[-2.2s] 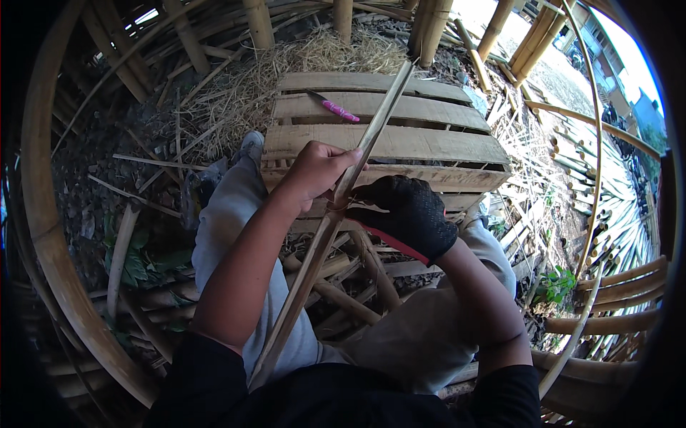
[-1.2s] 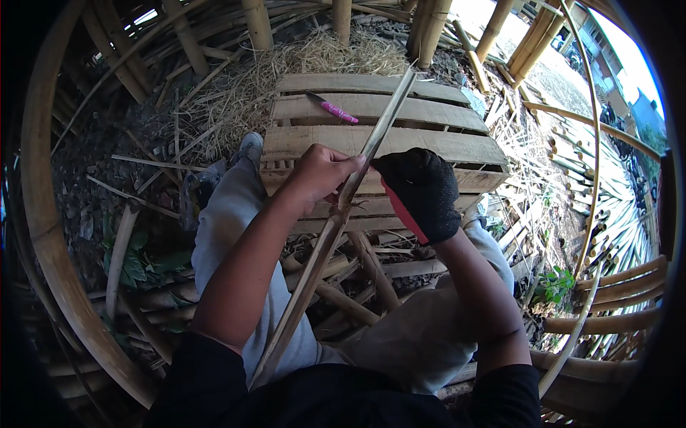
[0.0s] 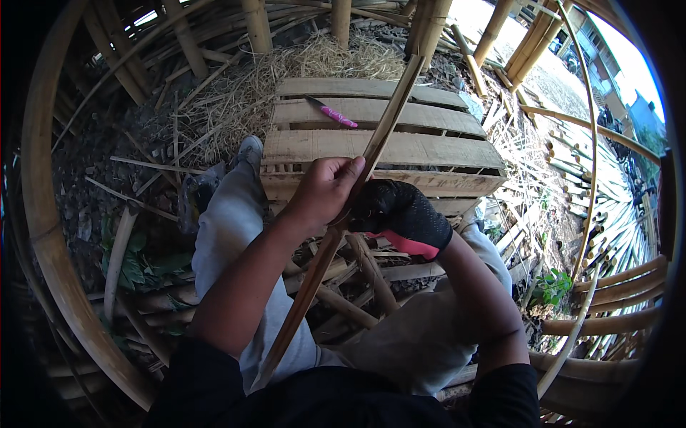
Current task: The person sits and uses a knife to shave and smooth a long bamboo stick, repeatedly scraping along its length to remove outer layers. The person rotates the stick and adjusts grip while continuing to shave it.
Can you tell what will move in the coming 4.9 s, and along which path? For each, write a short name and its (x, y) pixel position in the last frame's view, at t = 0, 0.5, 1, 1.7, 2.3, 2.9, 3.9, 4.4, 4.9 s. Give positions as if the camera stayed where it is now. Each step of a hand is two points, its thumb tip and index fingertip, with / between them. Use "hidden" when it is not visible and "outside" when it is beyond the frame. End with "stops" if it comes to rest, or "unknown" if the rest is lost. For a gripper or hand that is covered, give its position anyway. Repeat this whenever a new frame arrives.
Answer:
long split bamboo strip: (341, 221) (315, 202) (324, 208) (309, 185) (285, 180) (319, 190) (256, 176) (305, 191) (311, 201)
small knife with pink handle: (331, 112) (331, 112) (331, 112) (328, 108) (340, 109) (353, 97) (350, 101) (413, 85) (353, 114)
left hand: (363, 159)/(367, 180) (331, 135)/(340, 159) (337, 155)/(346, 174) (315, 237)/(310, 219) (283, 244)/(278, 234) (302, 225)/(310, 246) (247, 211)/(269, 235) (294, 211)/(311, 234) (306, 212)/(311, 234)
right hand: (355, 230)/(357, 219) (368, 231)/(358, 212) (366, 139)/(377, 123) (330, 118)/(337, 115) (345, 122)/(350, 109) (349, 108)/(355, 106) (353, 114)/(358, 114) (414, 93)/(410, 96) (363, 135)/(365, 127)

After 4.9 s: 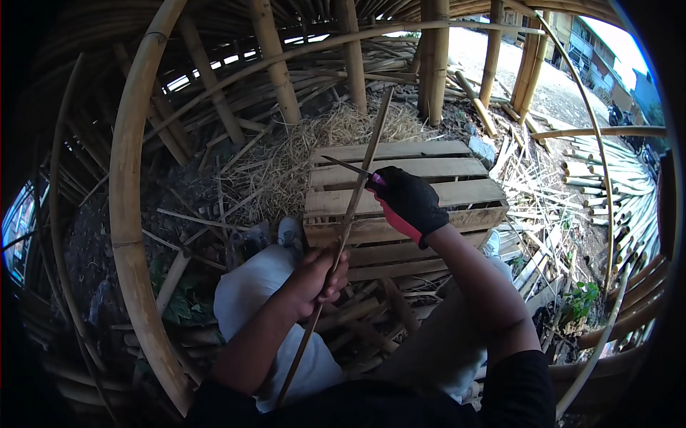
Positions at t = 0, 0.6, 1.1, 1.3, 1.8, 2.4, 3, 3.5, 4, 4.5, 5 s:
long split bamboo strip: (343, 238) (347, 231) (381, 241) (365, 244) (359, 251) (359, 239) (365, 236) (358, 232) (364, 229) (364, 225) (362, 234)
small knife with pink handle: (367, 174) (356, 207) (390, 215) (377, 216) (366, 220) (378, 228) (377, 232) (365, 233) (367, 229) (369, 225) (366, 235)
left hand: (339, 246)/(344, 262) (337, 244)/(341, 262) (371, 255)/(379, 275) (360, 257)/(368, 274) (351, 258)/(360, 272) (348, 264)/(352, 273) (346, 267)/(353, 273) (343, 264)/(349, 275) (346, 263)/(352, 272) stops
right hand: (377, 188)/(379, 182) (360, 197)/(374, 202) (411, 204)/(416, 208) (394, 213)/(403, 218) (384, 212)/(390, 215) (376, 240)/(394, 234) (373, 242)/(384, 238) (373, 242)/(383, 238) (371, 236)/(382, 233) (367, 234)/(383, 228) (374, 236)/(385, 228)

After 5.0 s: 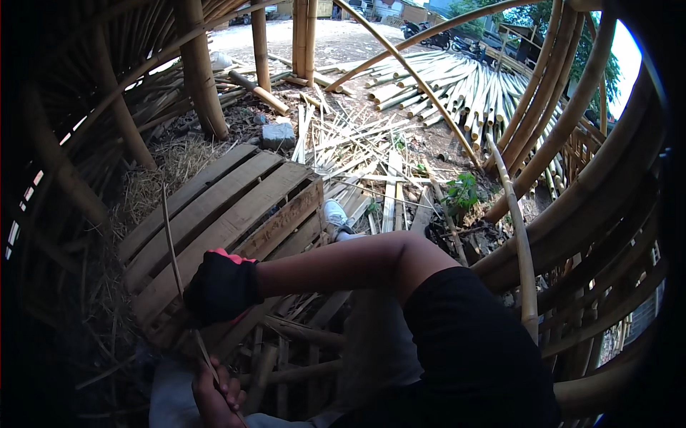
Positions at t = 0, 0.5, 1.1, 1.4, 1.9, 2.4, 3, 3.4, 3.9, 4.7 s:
long split bamboo strip: (191, 319) (198, 323) (207, 326) (210, 324) (214, 329) (216, 333) (216, 331) (214, 322) (212, 332) (207, 338)
small knife with pink handle: (190, 323) (191, 282) (196, 236) (197, 222) (208, 262) (205, 264) (196, 202) (193, 208) (198, 265) (195, 289)
left hand: (201, 357)/(214, 358) (201, 349)/(217, 356) (213, 348)/(232, 354) (216, 353)/(233, 359) (219, 350)/(241, 361) (218, 350)/(239, 362) (219, 349)/(241, 361) (222, 345)/(243, 361) (213, 348)/(244, 370) (219, 360)/(246, 373)
right hand: (205, 309)/(209, 293) (200, 282)/(209, 266) (214, 241)/(211, 237) (210, 244)/(219, 239) (220, 266)/(226, 257) (219, 269)/(222, 261) (211, 217)/(215, 211) (206, 216)/(217, 208) (205, 248)/(205, 245) (209, 289)/(211, 276)

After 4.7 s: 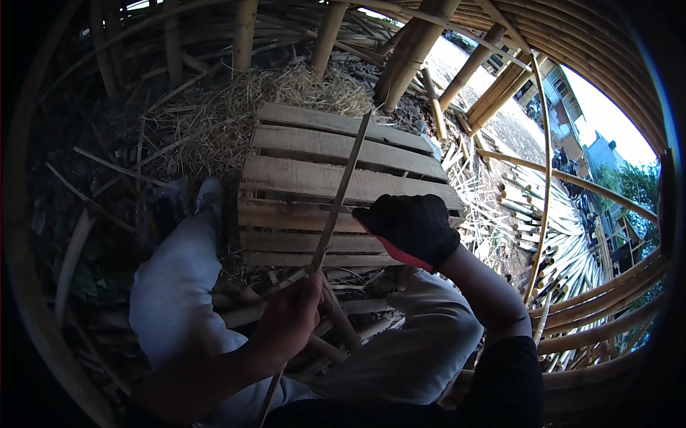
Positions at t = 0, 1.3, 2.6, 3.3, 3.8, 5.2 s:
long split bamboo strip: (319, 255) (394, 262) (365, 266) (353, 277) (361, 272) (351, 264)
small knife with pink handle: (345, 210) (434, 173) (410, 189) (359, 259) (384, 208) (402, 179)
left hand: (314, 281)/(320, 308) (366, 307)/(360, 328) (336, 298)/(336, 318) (335, 297)/(339, 320) (334, 297)/(342, 320) (320, 303)/(330, 322)
right hand: (365, 223)/(365, 213) (428, 184)/(435, 184) (420, 201)/(410, 216) (385, 242)/(388, 237) (383, 235)/(387, 223) (409, 173)/(411, 202)

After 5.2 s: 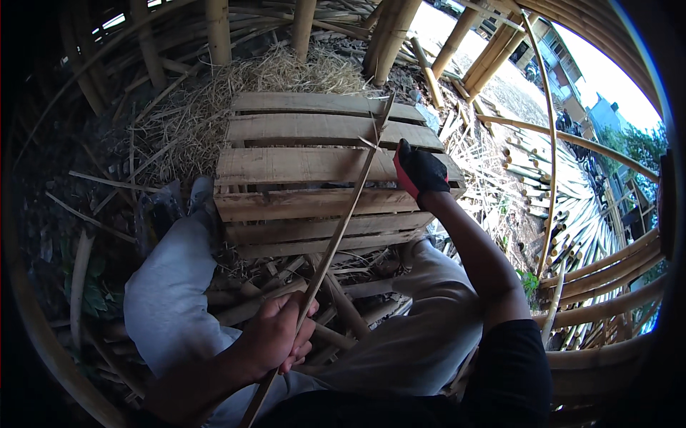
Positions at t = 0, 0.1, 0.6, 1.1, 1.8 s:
long split bamboo strip: (331, 253) (325, 251) (320, 253) (308, 273) (276, 259)
small knife with pink handle: (388, 152) (360, 180) (371, 142) (322, 239) (286, 226)
left hand: (301, 298)/(314, 317) (301, 299)/(312, 318) (292, 299)/(305, 317) (286, 293)/(306, 305) (251, 278)/(282, 280)
right hand: (394, 145)/(402, 175) (378, 155)/(392, 180) (383, 162)/(378, 167) (316, 254)/(315, 219) (300, 225)/(305, 215)

